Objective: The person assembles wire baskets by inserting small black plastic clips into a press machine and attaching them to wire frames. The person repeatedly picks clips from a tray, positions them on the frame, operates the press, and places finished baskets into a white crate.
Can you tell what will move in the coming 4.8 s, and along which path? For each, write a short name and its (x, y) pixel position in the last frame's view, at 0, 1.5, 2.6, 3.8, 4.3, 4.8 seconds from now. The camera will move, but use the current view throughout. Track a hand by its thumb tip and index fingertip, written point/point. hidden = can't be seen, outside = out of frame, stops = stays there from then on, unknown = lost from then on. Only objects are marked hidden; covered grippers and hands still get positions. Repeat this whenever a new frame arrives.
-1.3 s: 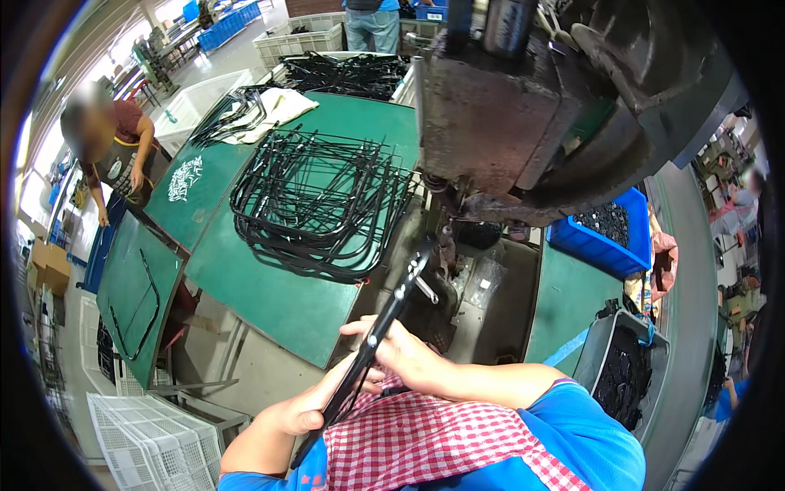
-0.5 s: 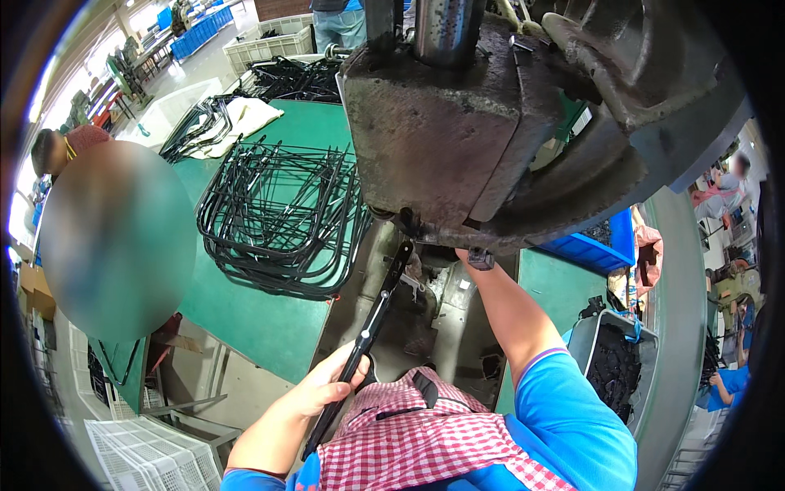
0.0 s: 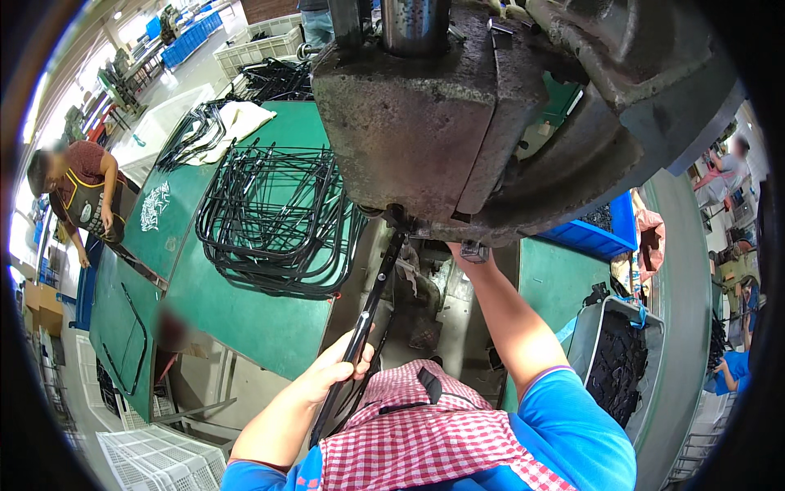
black U-shaped wire frame: (364, 324) (375, 338) (364, 328) (350, 323) (354, 330) (347, 352)
flat black bracket clip: hidden (612, 292) (477, 280) (407, 235) (400, 244) (403, 283)
left hand: (350, 371)/(372, 328) (334, 361)/(355, 319) (348, 355)/(371, 321) (342, 336)/(364, 329) (343, 345)/(370, 324) (340, 393)/(363, 358)
right hand: (441, 226)/(444, 211) (602, 299)/(608, 292) (476, 286)/(480, 279) (425, 242)/(422, 239) (452, 265)/(450, 254) (449, 346)/(447, 339)

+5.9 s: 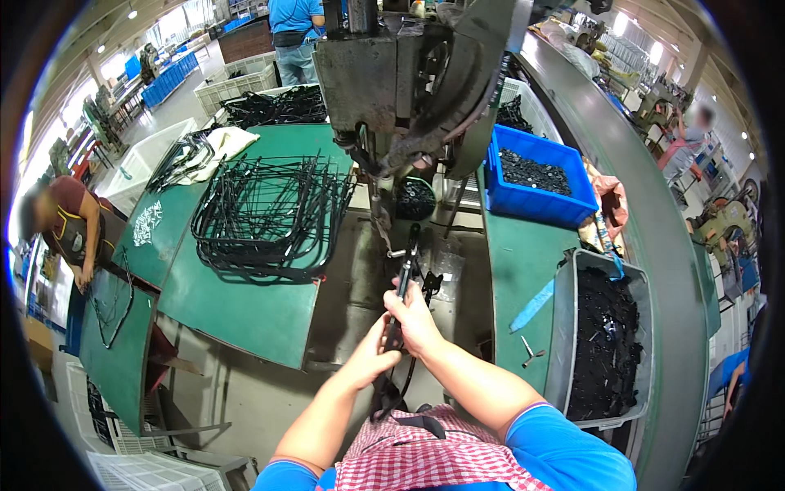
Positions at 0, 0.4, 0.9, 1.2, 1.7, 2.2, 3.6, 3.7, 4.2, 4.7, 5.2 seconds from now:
black U-shaped wire frame: (397, 313) (343, 268) (339, 269) (345, 273) (346, 266) (351, 266) (375, 309) (372, 310) (344, 278) (343, 266) (340, 265)
flat black bracket clip: hidden hidden hidden hidden hidden hidden (586, 321) (592, 316) (446, 229) (416, 215) (386, 211)
left hand: (406, 354)/(397, 312) (333, 319)/(346, 281) (328, 310)/(343, 291) (332, 300)/(345, 297) (328, 306)/(344, 299) (331, 307)/(345, 291) (346, 301)/(355, 282) (350, 304)/(354, 283) (332, 302)/(348, 287) (329, 297)/(339, 299) (325, 295)/(340, 296)
right hand: (388, 293)/(392, 280) (361, 235)/(343, 249) (359, 237)/(346, 251) (368, 244)/(351, 261) (417, 204)/(424, 191) (379, 196)/(387, 190) (579, 322)/(585, 322) (588, 318)/(588, 318) (436, 243)/(441, 228) (427, 199)/(420, 196) (400, 191)/(395, 200)

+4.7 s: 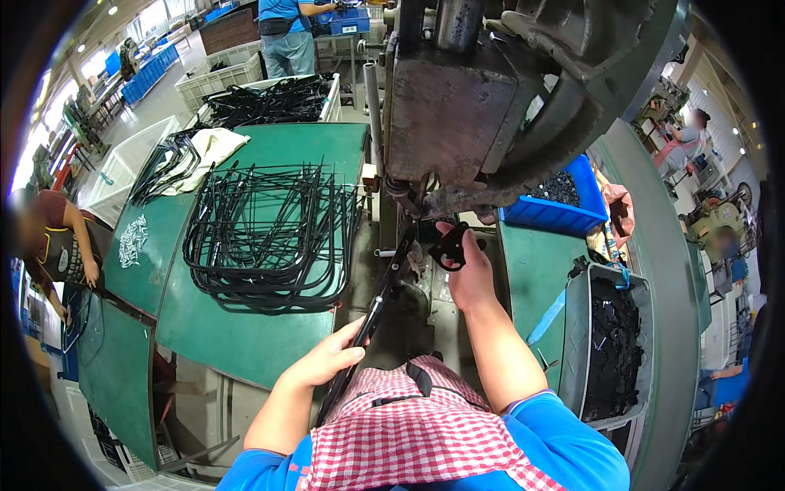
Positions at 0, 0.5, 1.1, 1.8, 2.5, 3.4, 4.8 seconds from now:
black U-shaped wire frame: (375, 311) (366, 300) (377, 320) (418, 368) (756, 254) (586, 183) hidden
flat black bracket clip: hidden hidden hidden hidden (626, 131) (512, 145) hidden
flat black bracket clip: (449, 247) (410, 237) (408, 234) (444, 277) (748, 167) (606, 168) hidden
left hand: (368, 350)/(371, 342) (365, 350)/(372, 340) (378, 352)/(379, 341) (368, 403)/(382, 362) (563, 229)/(544, 198) (513, 259)/(508, 256) (173, 277)/(167, 258)
right hand: (462, 231)/(452, 224) (425, 214)/(420, 224) (424, 213)/(427, 220) (479, 252)/(470, 261) (663, 361)/(644, 350) (599, 240)/(609, 242) (336, 248)/(336, 239)

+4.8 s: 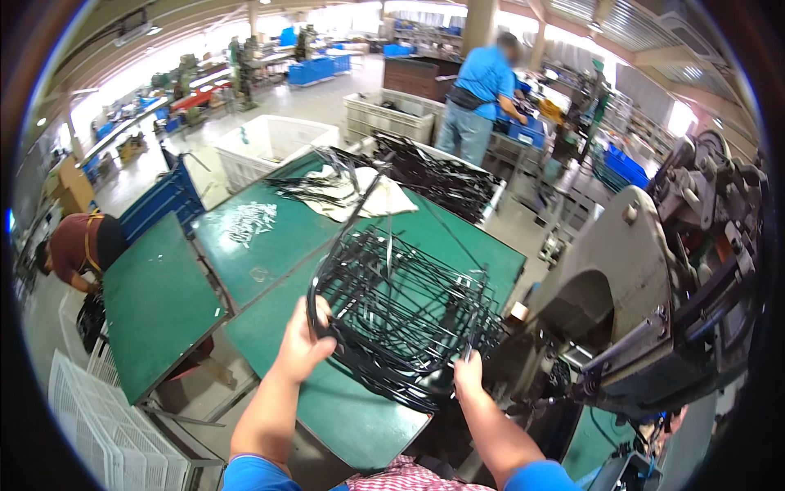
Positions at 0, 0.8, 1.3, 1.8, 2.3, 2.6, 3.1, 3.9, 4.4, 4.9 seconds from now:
black U-shaped wire frame: (392, 307) outside outside (485, 467) (505, 451) (507, 449) (492, 452) (487, 459) (482, 463) (480, 467)
flat black bracket clip: hidden hidden hidden hidden hidden hidden hidden hidden (619, 490) (616, 446)
left hand: (329, 335)/(325, 307) outside outside/(476, 486) outside/(483, 470) outside/(492, 466) (496, 488)/(491, 470) (487, 484)/(483, 460) (484, 482)/(469, 444) (482, 482)/(465, 447) (483, 481)/(472, 448)
right hand: (458, 361)/(463, 353) (554, 383)/(559, 373) (552, 362)/(553, 356) (550, 366)/(554, 362) (551, 373)/(554, 369) (551, 380)/(551, 377) (541, 390)/(541, 386) (606, 490)/(617, 490) outside (620, 453)/(619, 448)

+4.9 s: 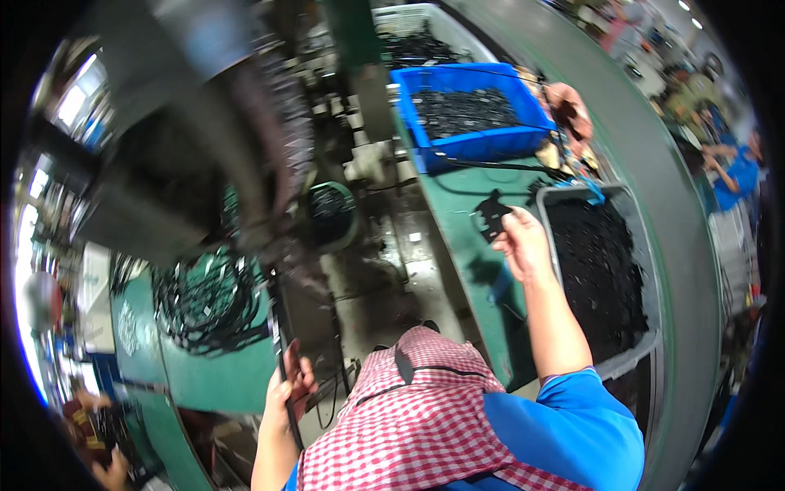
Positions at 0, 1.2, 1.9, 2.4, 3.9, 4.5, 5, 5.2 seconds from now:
black U-shaped wire frame: (300, 362) (291, 344) (289, 342) (267, 429) (274, 342) stops
flat black bracket clip: (492, 215) (299, 244) (299, 247) (166, 416) hidden hidden hidden hidden
left hand: (288, 383)/(297, 343) (293, 371)/(309, 340) (293, 373)/(310, 342) outside/(266, 474) (270, 408)/(296, 353) (263, 401)/(293, 357) (269, 399)/(300, 356) (271, 400)/(301, 356)
right hand: (506, 219)/(500, 213) (303, 222)/(309, 222) (310, 228)/(314, 228) (430, 290)/(412, 299) (266, 322)/(277, 340) (272, 325)/(277, 340) (342, 213)/(345, 194) (348, 205)/(352, 192)

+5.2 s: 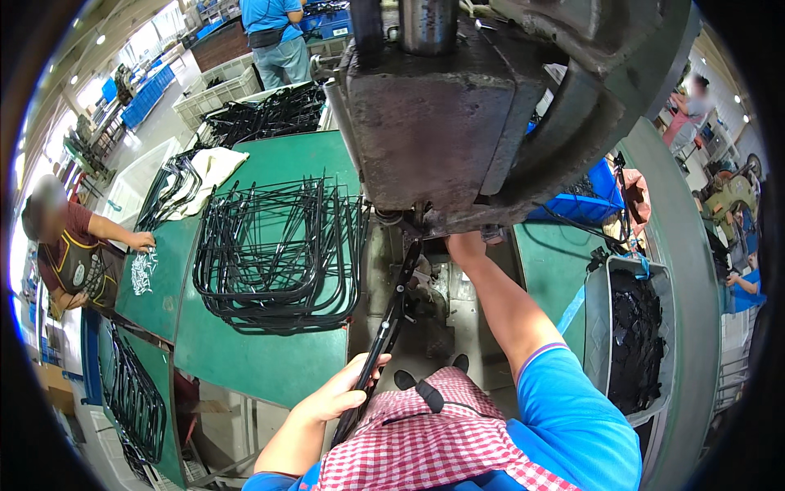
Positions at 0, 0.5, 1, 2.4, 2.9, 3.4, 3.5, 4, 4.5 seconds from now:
black U-shaped wire frame: (380, 334) (382, 338) (383, 356) (430, 365) (385, 355) (379, 335) (378, 335) (376, 340) (376, 344)
flat black bracket clip: hidden hidden hidden (622, 330) (466, 252) (417, 251) (417, 251) (419, 247) (413, 255)
left hand: (364, 397)/(388, 357) (368, 397)/(391, 360) (363, 396)/(378, 357) (400, 390)/(402, 346) (367, 391)/(386, 350) (358, 391)/(383, 347) (359, 393)/(382, 345) (361, 387)/(386, 341) (364, 393)/(381, 336)
right hand: (445, 226)/(450, 215) (447, 220)/(455, 207) (403, 249)/(410, 238) (622, 334)/(622, 333) (474, 260)/(476, 250) (422, 220)/(423, 215) (429, 212)/(428, 209) (432, 220)/(426, 216) (476, 285)/(475, 270)

